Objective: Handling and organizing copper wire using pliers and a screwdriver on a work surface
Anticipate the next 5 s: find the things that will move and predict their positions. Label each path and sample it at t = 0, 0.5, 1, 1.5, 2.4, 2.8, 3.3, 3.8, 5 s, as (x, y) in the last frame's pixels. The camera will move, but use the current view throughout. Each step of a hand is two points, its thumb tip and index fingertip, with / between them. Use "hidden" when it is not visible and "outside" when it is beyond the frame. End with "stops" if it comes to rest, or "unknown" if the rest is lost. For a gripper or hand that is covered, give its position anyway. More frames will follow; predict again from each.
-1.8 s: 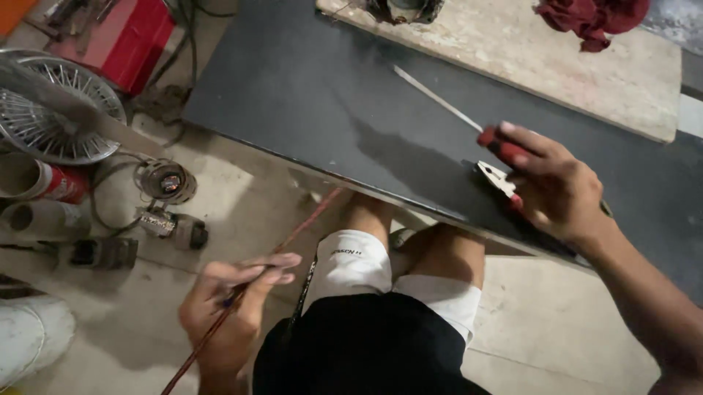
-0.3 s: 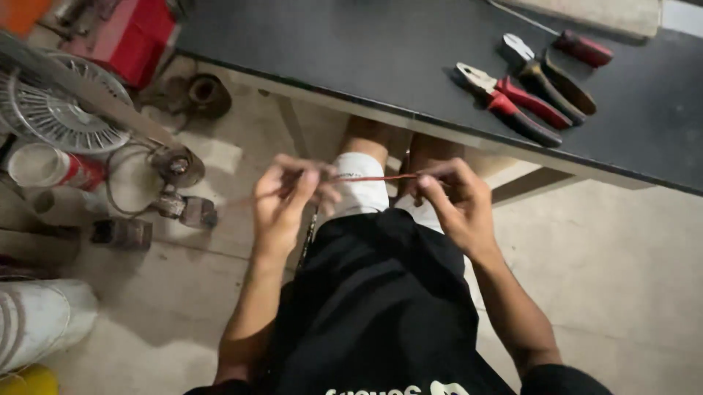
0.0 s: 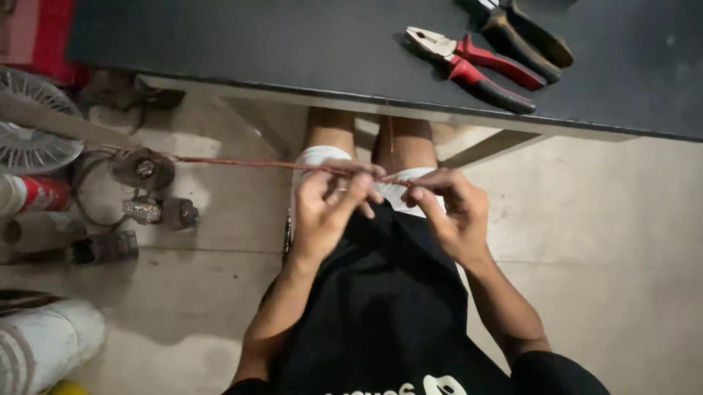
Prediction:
twisted copper wire bundle: (299, 166) (298, 217) (284, 235) (287, 239) (279, 246) (288, 218) (290, 274) (280, 267) (253, 273)
left hand: (368, 175)/(368, 173) (385, 219)/(385, 215) (374, 234)/(373, 230) (371, 233)/(371, 235) (363, 225)/(362, 241) (369, 222)/(370, 230) (365, 234)/(360, 246) (363, 249)/(355, 243) (355, 253)/(346, 252)
right hand: (413, 190)/(414, 183) (412, 218)/(413, 206) (415, 219)/(413, 217) (410, 230)/(409, 220) (397, 229)/(392, 221) (405, 219)/(415, 252) (397, 215)/(400, 244) (389, 231)/(383, 231) (372, 230)/(371, 228)

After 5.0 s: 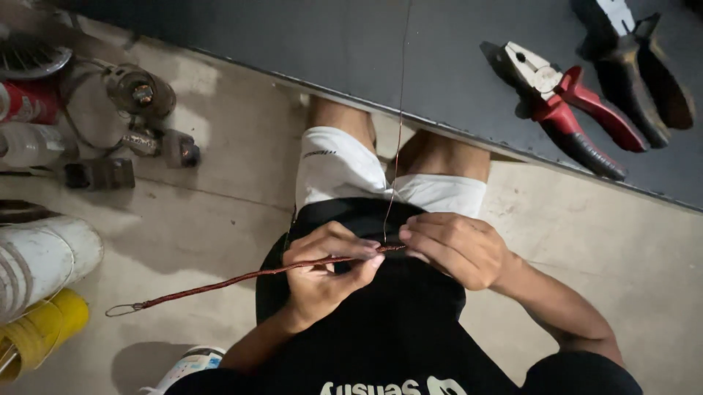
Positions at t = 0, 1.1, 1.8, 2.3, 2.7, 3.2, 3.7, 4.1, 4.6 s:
twisted copper wire bundle: (264, 272) (273, 251) (286, 263) (263, 241) (272, 235) (273, 247) (279, 240) (273, 237) (277, 233)
left hand: (381, 259)/(371, 257) (388, 254)/(378, 248) (383, 243)/(374, 240) (383, 240)/(374, 234) (379, 239)/(372, 235) (377, 235)/(368, 235) (376, 233)/(370, 233) (375, 228)/(370, 226) (375, 227)/(367, 230)
right hand: (407, 240)/(405, 236) (419, 249)/(410, 240) (411, 233)/(409, 225) (411, 238)/(403, 230) (414, 227)/(421, 256) (404, 232)/(401, 217) (411, 231)/(402, 228) (411, 216)/(435, 247) (407, 229)/(406, 215)

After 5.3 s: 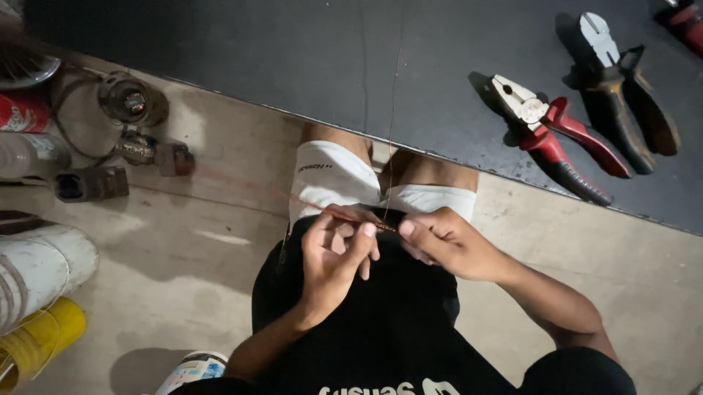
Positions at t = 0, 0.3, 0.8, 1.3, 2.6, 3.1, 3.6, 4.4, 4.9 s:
twisted copper wire bundle: (294, 200) (280, 198) (271, 218) (272, 203) (274, 216) (281, 197) (274, 204) (284, 207) (282, 216)
left hand: (369, 225)/(370, 218) (384, 233)/(382, 223) (390, 240)/(384, 227) (380, 225)/(383, 222) (383, 213)/(378, 222) (379, 203)/(378, 219) (369, 196)/(374, 221) (366, 188)/(369, 222) (367, 187)/(370, 222)
right hand: (404, 225)/(426, 261) (408, 231)/(422, 256) (409, 237)/(412, 248) (411, 224)/(420, 256) (411, 221)/(413, 210) (413, 213)/(412, 229) (403, 214)/(404, 201) (408, 195)/(417, 234) (407, 206)/(405, 191)

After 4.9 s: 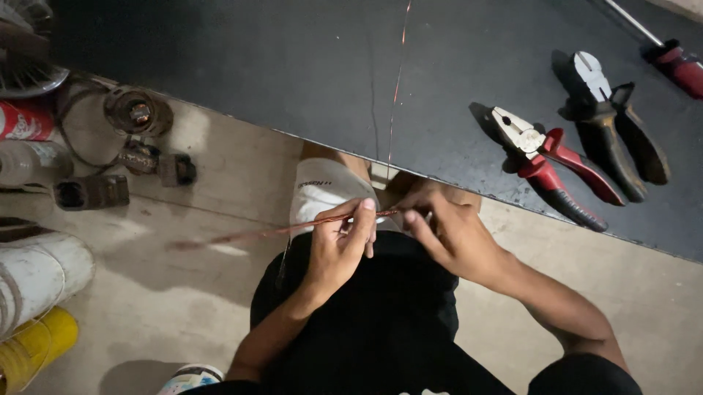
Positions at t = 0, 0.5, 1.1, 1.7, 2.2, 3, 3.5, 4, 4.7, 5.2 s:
twisted copper wire bundle: (286, 229) (281, 211) (280, 190) (300, 200) (287, 210) (303, 189) (298, 189) (303, 183) (294, 200) (291, 172)
left hand: (369, 202)/(372, 235) (373, 199)/(370, 238) (371, 193)/(369, 237) (370, 193)/(368, 236) (371, 193)/(371, 235) (389, 187)/(384, 234) (383, 185)/(380, 233) (383, 178)/(378, 226) stops
right hand: (409, 220)/(407, 205) (403, 216)/(411, 218) (413, 205)/(422, 227) (416, 217)/(413, 212) (422, 199)/(431, 240) (435, 220)/(428, 216) (431, 200)/(430, 234) (436, 204)/(437, 213) (431, 200)/(428, 184) (432, 188)/(451, 239)

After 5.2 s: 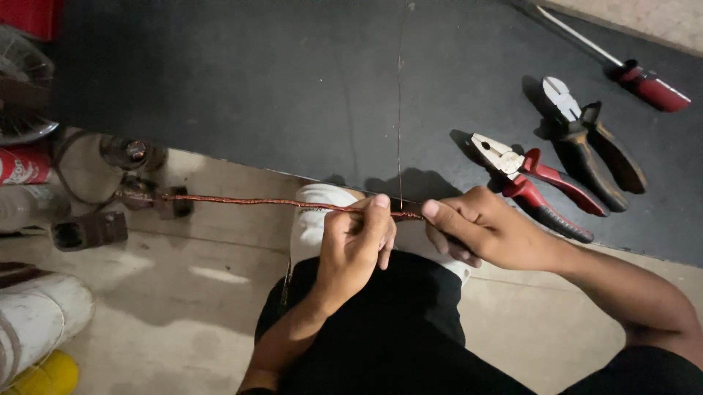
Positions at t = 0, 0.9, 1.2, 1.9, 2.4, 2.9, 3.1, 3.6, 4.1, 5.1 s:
twisted copper wire bundle: (288, 203) (284, 221) (280, 247) (288, 227) (280, 250) (270, 266) (270, 266) (261, 262) (260, 213) (244, 225)
left hand: (381, 197)/(380, 247) (370, 201)/(377, 246) (367, 207)/(378, 237) (374, 208)/(390, 217) (391, 214)/(394, 208) (394, 228)/(395, 216) (397, 231)/(394, 219) (403, 220)/(402, 208) (405, 199)/(407, 197) (423, 214)/(423, 193)
right hand: (429, 210)/(452, 259) (421, 206)/(439, 246) (431, 215)/(412, 205) (423, 215)/(409, 203) (419, 217)/(411, 208) (415, 223)/(413, 218) (414, 220)/(412, 219) (416, 211)/(410, 215) (421, 213)/(417, 190) (440, 204)/(430, 201)

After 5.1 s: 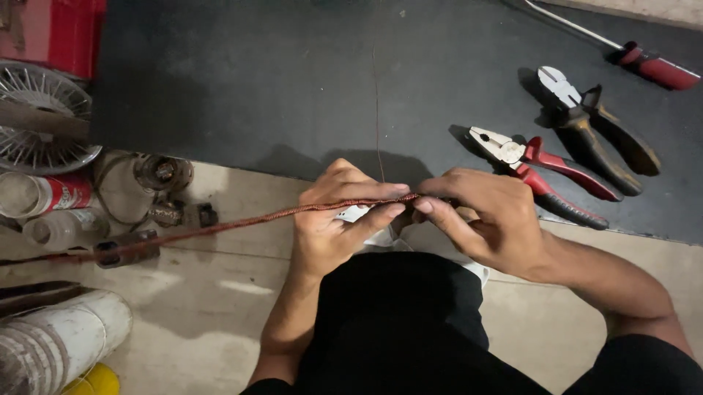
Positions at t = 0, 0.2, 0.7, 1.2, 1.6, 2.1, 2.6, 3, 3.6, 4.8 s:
twisted copper wire bundle: (236, 224) (235, 231) (240, 198) (233, 176) (240, 153) (250, 155) (246, 168) (255, 182) (241, 176) (240, 154)
left hand: (405, 208)/(403, 188) (408, 207)/(406, 190) (409, 209)/(402, 183) (395, 203)/(359, 183) (396, 198)/(369, 177) (399, 193)/(403, 175) (401, 194)/(405, 182) (399, 186)/(400, 173) (392, 193)/(393, 181) (387, 173)/(389, 167)
right hand: (422, 198)/(414, 196) (421, 198)/(410, 196) (420, 200)/(410, 197) (420, 195)/(410, 191) (415, 196)/(410, 191) (424, 186)/(429, 217) (420, 183)/(421, 217) (410, 183)/(400, 172) (412, 193)/(399, 186) (403, 184)/(397, 177)

